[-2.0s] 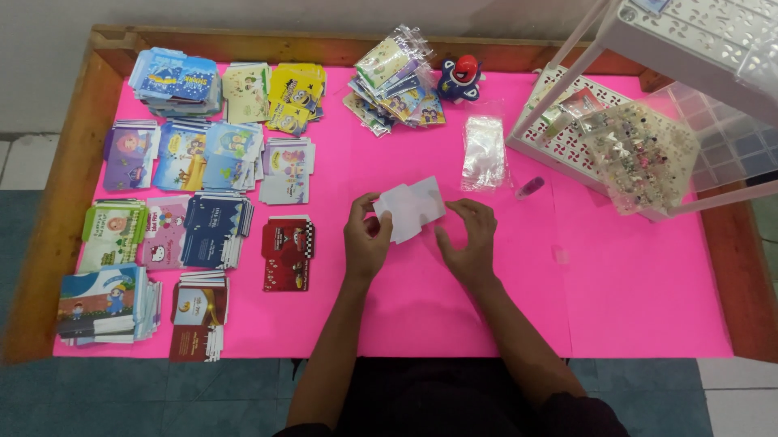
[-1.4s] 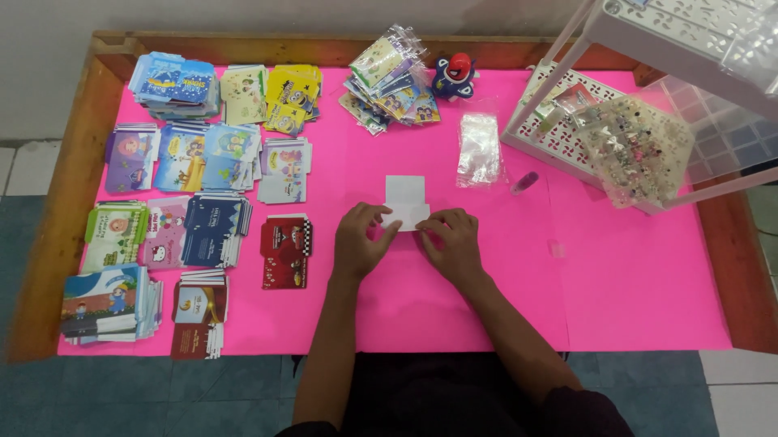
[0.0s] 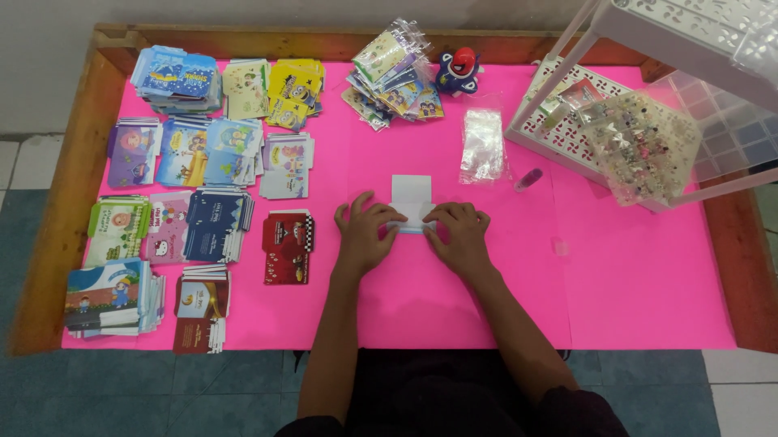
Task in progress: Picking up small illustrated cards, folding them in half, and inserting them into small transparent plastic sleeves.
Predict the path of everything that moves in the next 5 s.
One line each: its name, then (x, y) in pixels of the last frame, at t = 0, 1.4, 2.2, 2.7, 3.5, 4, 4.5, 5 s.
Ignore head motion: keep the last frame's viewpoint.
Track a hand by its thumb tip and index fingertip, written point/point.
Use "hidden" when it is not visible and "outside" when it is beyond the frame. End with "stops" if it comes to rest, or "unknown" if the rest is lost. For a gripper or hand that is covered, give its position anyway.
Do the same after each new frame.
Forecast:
blue illustrated card envelope: (411, 205) (422, 204) (426, 204) (425, 202) (425, 208) (425, 205) stops
left hand: (395, 231)/(404, 222) (393, 227)/(402, 230) (414, 231)/(409, 227) (413, 226)/(404, 226) (405, 227)/(394, 200) (395, 216)/(397, 208) (406, 222)/(409, 212) (411, 223)/(403, 208)
right hand: (426, 231)/(426, 222) (422, 232)/(421, 228) (422, 231)/(422, 226) (423, 225)/(429, 225) (439, 228)/(430, 218) (426, 225)/(429, 210) (422, 226)/(424, 209) (449, 213)/(456, 195)

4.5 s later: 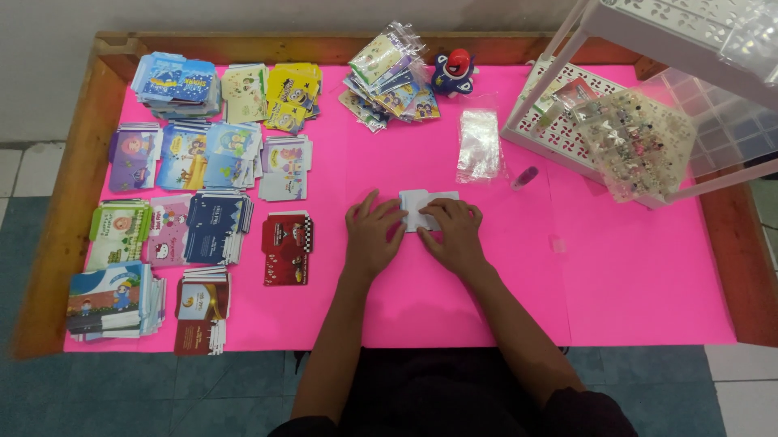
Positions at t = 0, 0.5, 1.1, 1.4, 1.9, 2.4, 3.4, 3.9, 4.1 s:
right hand: (419, 229)/(421, 213) (446, 215)/(453, 198) (439, 213)/(459, 179) (431, 220)/(436, 196) (417, 228)/(414, 209) (415, 229)/(413, 202) (422, 224)/(418, 202) (431, 225)/(435, 196) (432, 228)/(435, 213)

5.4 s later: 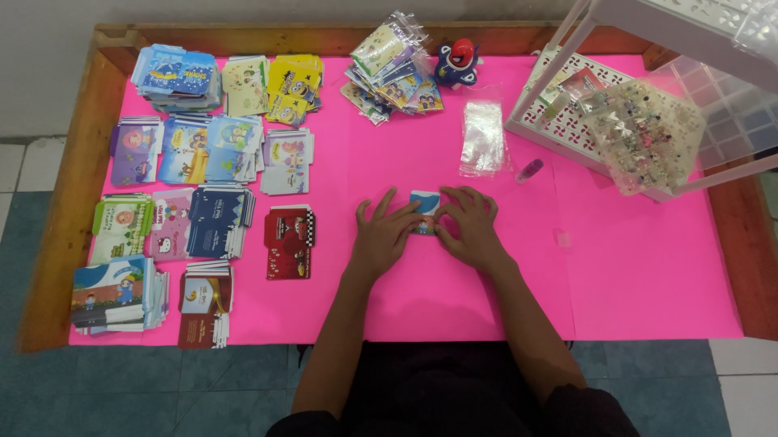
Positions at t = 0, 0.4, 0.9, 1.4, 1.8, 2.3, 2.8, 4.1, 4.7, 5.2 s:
blue illustrated card envelope: (424, 210) (423, 213) (423, 213) (424, 214) (421, 209) (416, 210) (414, 228) (398, 212) stops
small purple glue stick: (530, 170) (530, 170) (530, 170) (530, 170) (530, 170) (530, 170) hidden (424, 236) (425, 233) (434, 221)
left hand: (411, 225)/(421, 218) (410, 225)/(419, 216) (411, 227)/(418, 217) (415, 229)/(419, 215) (412, 227)/(411, 212) (403, 223)/(411, 212) (408, 226)/(410, 211) (384, 208)/(380, 206) stops
right hand: (436, 227)/(438, 221) (435, 225)/(433, 215) (438, 230)/(441, 225) (439, 232)/(438, 203) (442, 227)/(439, 191) (415, 231)/(422, 216) (427, 215)/(423, 209) (414, 239)/(416, 226) (414, 235)/(417, 221) (421, 221)/(426, 208)

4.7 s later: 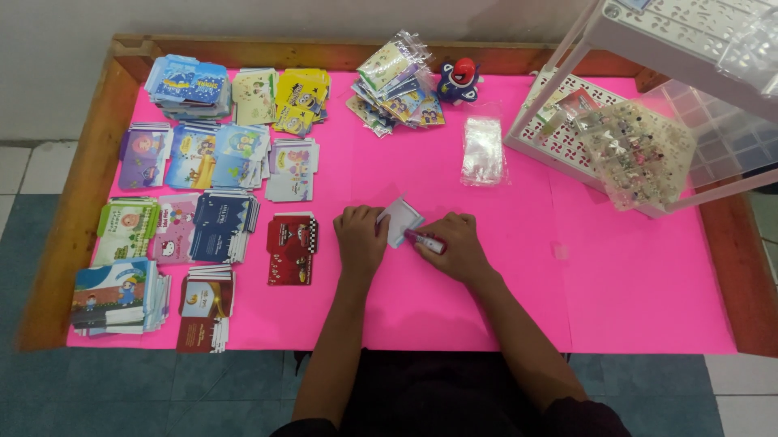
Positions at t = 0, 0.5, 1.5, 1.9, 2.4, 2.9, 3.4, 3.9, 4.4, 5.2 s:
small purple glue stick: (427, 243) (435, 231) (529, 191) (532, 193) (525, 190) stops
left hand: (387, 214)/(384, 213) (387, 216)/(384, 212) (418, 237)/(415, 227) (414, 235)/(412, 227) (409, 233)/(417, 226) (411, 232)/(415, 221) (402, 234)/(406, 227) (407, 231)/(405, 228) (405, 220)/(405, 246) (408, 226)/(408, 231)
right hand: (415, 245)/(419, 231) (422, 231)/(428, 219) (517, 198)/(529, 182) (517, 198)/(531, 183) (532, 209)/(557, 188) (418, 232)/(416, 209) (418, 240)/(417, 213) (419, 227)/(425, 224) (414, 234)/(419, 220) (469, 199)/(476, 170)

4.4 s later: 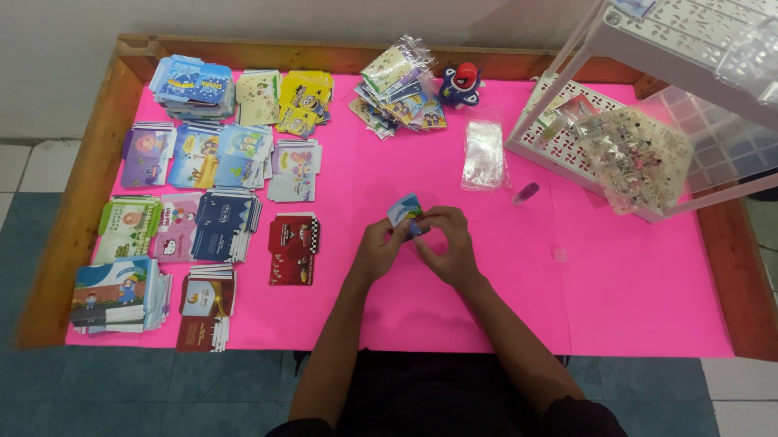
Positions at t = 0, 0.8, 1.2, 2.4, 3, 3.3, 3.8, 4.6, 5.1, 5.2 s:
blue illustrated card envelope: (406, 216) (413, 222) (413, 221) (419, 227) (430, 243) (424, 256) (443, 221) (443, 218) (427, 256) (428, 261)
transparent plastic sleeve: hidden hidden (483, 160) (435, 213) (412, 212) (413, 215) (410, 215) (416, 227) (414, 219) (415, 219)
left hand: (408, 220)/(407, 247) (410, 227)/(410, 232) (410, 226)/(411, 232) (419, 231)/(421, 232) (406, 222)/(414, 220) (414, 227)/(415, 221) (407, 225)/(409, 226) (419, 235)/(419, 234) (412, 223)/(419, 224) (416, 226)/(407, 222)
right hand: (416, 235)/(421, 222) (470, 202)/(477, 173) (472, 193)/(472, 189) (434, 227)/(437, 213) (438, 237)/(439, 241) (431, 248)/(429, 251) (457, 223)/(455, 232) (455, 215)/(455, 227) (434, 249)/(433, 251) (433, 251)/(433, 253)

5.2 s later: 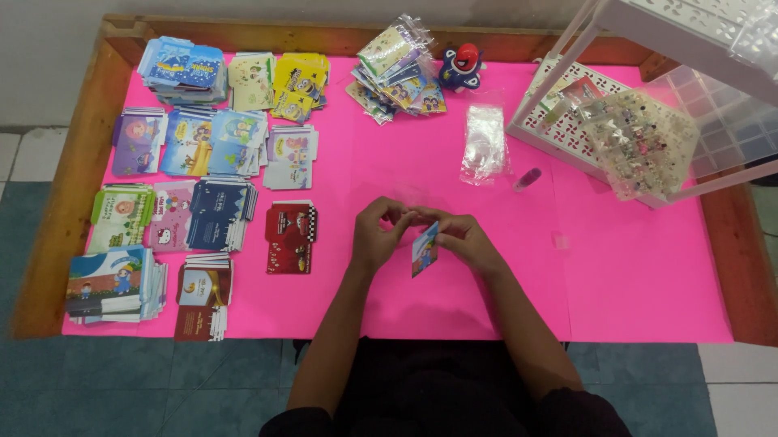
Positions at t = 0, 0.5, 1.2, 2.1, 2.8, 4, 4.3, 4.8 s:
blue illustrated card envelope: (425, 249) (429, 232) (438, 199) (425, 223) (401, 229) (388, 90) stops
transparent plastic sleeve: (412, 206) (409, 208) (420, 232) (425, 222) (400, 226) (389, 88) stops
left hand: (413, 213)/(404, 209) (405, 208)/(410, 202) (421, 225)/(423, 219) (423, 225)/(425, 228) (402, 210)/(406, 205) (394, 206)/(405, 202) (402, 211)/(407, 204) (394, 206)/(400, 199)
right hand: (431, 238)/(431, 240) (442, 223)/(440, 229) (451, 199)/(446, 201) (438, 212)/(438, 204) (422, 231)/(421, 218) (423, 154)/(422, 140) (432, 206)/(425, 199) (427, 211)/(419, 207)

